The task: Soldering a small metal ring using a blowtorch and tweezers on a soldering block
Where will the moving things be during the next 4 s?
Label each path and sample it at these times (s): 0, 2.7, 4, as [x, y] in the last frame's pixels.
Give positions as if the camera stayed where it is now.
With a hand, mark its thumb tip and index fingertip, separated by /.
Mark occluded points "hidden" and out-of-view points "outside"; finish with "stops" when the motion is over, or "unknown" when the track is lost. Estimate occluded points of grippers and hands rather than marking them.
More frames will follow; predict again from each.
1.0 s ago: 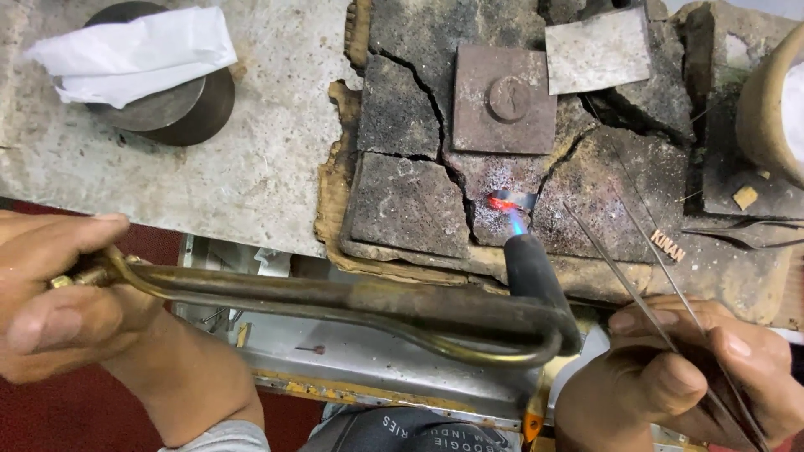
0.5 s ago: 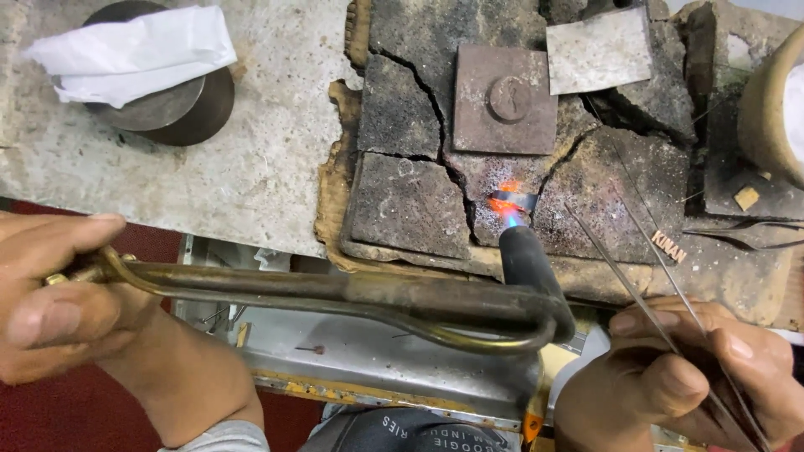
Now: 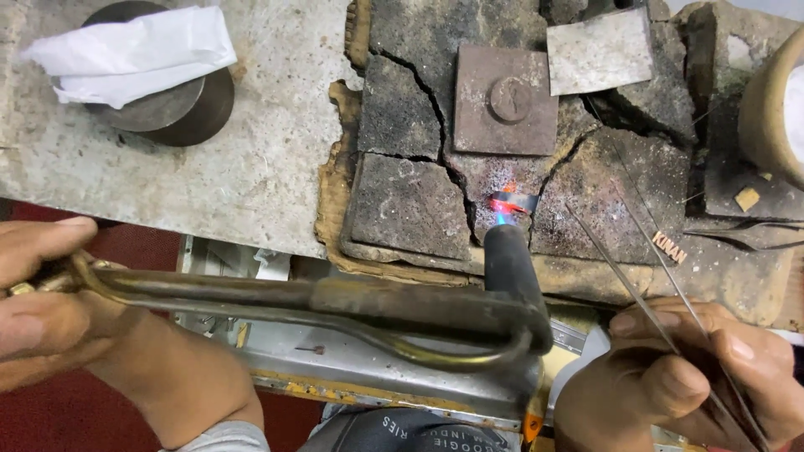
blowtorch with brass tube: [312, 299] [185, 187] [241, 116]
long metal tweezers: [685, 339] [733, 298] outside
small metal ring: [514, 202] [528, 213] [642, 224]
left hand: outside/[79, 236] outside/[27, 225] outside/[61, 189]
right hand: [697, 377]/[736, 345] [702, 297]/[702, 257] outside/[735, 393]

